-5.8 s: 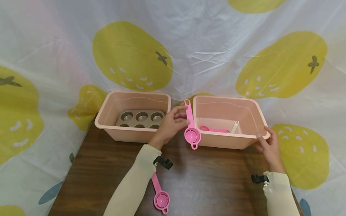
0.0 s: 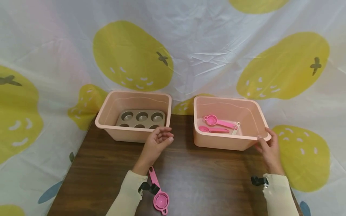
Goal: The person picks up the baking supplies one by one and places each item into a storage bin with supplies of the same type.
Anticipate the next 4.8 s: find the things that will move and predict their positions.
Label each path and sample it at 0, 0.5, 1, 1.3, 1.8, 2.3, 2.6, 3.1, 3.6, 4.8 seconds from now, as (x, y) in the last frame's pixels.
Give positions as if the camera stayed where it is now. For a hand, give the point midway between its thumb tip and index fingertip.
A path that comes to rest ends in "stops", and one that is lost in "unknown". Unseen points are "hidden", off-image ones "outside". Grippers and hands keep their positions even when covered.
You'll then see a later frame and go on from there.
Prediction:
pink egg separator: (157, 188) (157, 188) (157, 188) (157, 188) (157, 188) (156, 190) (157, 190) (162, 188) (161, 182) (154, 173)
left hand: (174, 133) (165, 142) (161, 150) (160, 154) (157, 164) (156, 173) (158, 176) (163, 179) (161, 175) (155, 161)

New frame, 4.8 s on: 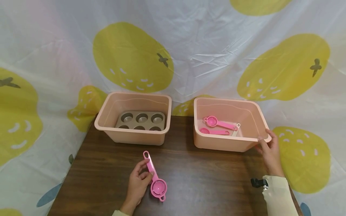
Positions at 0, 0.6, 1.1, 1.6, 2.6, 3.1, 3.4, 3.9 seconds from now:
pink egg separator: (155, 176) (158, 171) (162, 164) (167, 155) (180, 137) (190, 126) (196, 122) (205, 114)
left hand: (155, 163) (158, 157) (161, 150) (166, 141) (180, 125) (189, 114) (194, 110) (202, 103)

